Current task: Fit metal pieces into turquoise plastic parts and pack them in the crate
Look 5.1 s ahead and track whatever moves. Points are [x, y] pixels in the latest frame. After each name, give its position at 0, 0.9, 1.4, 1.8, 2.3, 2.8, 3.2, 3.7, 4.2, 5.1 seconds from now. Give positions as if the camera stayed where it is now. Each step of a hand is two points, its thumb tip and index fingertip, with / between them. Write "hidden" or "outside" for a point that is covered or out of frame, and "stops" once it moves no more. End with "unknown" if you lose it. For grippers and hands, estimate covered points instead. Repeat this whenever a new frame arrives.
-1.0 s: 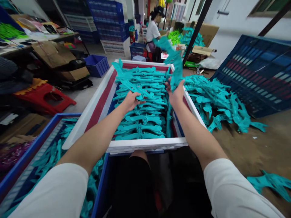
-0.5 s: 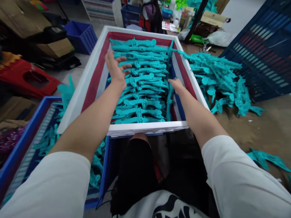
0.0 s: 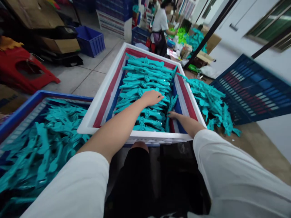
turquoise plastic part: hidden [152, 62] [143, 67] [143, 64] [114, 75] hidden hidden hidden hidden hidden
turquoise plastic part: hidden [155, 62] [174, 66] [201, 63] [174, 61] [141, 59] [156, 56] [215, 85] hidden hidden
left hand: [162, 97]/[158, 102] [167, 85]/[160, 81] [160, 92]/[156, 78] [160, 94]/[156, 81] [161, 96]/[162, 90] [164, 90]/[159, 74] [165, 96]/[163, 85] unknown
right hand: [158, 105]/[159, 102] [154, 98]/[157, 83] [185, 79]/[177, 79] [202, 81]/[192, 78] [166, 100]/[155, 93] [160, 96]/[164, 80] [163, 90]/[169, 77] [209, 89]/[219, 84] [154, 118]/[152, 112] [168, 86]/[168, 89]

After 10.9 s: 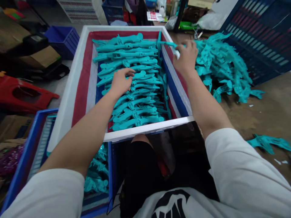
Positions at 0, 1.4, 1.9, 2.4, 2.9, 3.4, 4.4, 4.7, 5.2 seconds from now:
turquoise plastic part: hidden hidden [150, 33] [129, 20] [119, 20] [105, 17] [91, 18] [88, 29] outside
turquoise plastic part: hidden hidden [161, 40] [146, 23] [137, 25] [141, 19] [114, 4] [104, 19] outside
turquoise plastic part: hidden hidden [165, 39] [152, 23] [143, 25] [147, 20] outside [128, 17] [185, 2]
left hand: [133, 78]/[134, 74] [136, 104]/[139, 103] [151, 85]/[145, 74] [155, 83]/[141, 68] [149, 80]/[134, 68] [148, 76]/[135, 66] [140, 73]/[135, 61] [141, 76]/[133, 61] [91, 47]/[86, 47]
right hand: [175, 57]/[175, 51] [151, 89]/[152, 85] [135, 51]/[138, 60] [137, 61]/[136, 56] [137, 67]/[135, 61] [142, 62]/[139, 46] [133, 64]/[140, 40] [130, 65]/[133, 54] [156, 46]/[162, 46]

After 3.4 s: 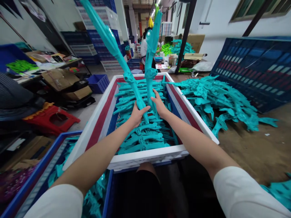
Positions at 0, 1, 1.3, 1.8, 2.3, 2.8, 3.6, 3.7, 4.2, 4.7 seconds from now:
turquoise plastic part: [128, 76] [121, 77] [118, 82] [69, 83] [34, 171] hidden hidden hidden hidden hidden
turquoise plastic part: [149, 74] [134, 70] [127, 77] [80, 70] [48, 147] [86, 88] [122, 82] [124, 82] [135, 83] [130, 80]
turquoise plastic part: [153, 74] [149, 66] [141, 75] [176, 65] [166, 67] [157, 74] [198, 80] [198, 82] hidden hidden
left hand: [153, 107]/[144, 99] [146, 105]/[144, 96] [147, 106]/[142, 96] [116, 90]/[113, 90] [61, 117]/[63, 121] [117, 94]/[115, 97] [138, 102]/[133, 100] [140, 104]/[135, 100] [144, 105]/[145, 99] [142, 101]/[141, 99]
right hand: [149, 97]/[147, 87] [142, 99]/[148, 84] [140, 100]/[143, 92] [159, 87]/[164, 85] [156, 92]/[160, 91] [150, 90]/[147, 95] [178, 85]/[186, 81] [184, 84]/[191, 81] [201, 77]/[210, 74] [133, 116]/[137, 108]

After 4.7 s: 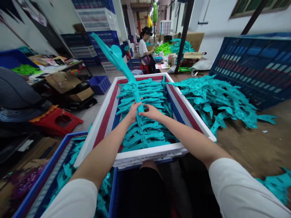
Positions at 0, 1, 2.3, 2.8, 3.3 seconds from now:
turquoise plastic part: [132, 82] [134, 79] [78, 102] hidden hidden
turquoise plastic part: [134, 84] [176, 69] [180, 78] [224, 78] hidden
left hand: [143, 101]/[142, 99] [144, 111]/[145, 105] [95, 100]/[98, 96] [142, 117]/[141, 116] [144, 123]/[144, 119]
right hand: [136, 116]/[139, 109] [165, 88]/[168, 93] [174, 86]/[176, 83] [208, 74]/[213, 78] [149, 110]/[148, 108]

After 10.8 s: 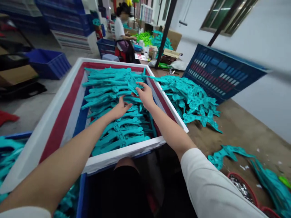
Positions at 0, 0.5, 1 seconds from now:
left hand: [132, 105]/[125, 97] [126, 112]/[124, 108] [131, 110]/[127, 107]
right hand: [131, 84]/[134, 81] [163, 80]/[163, 76] [132, 134]/[131, 131]

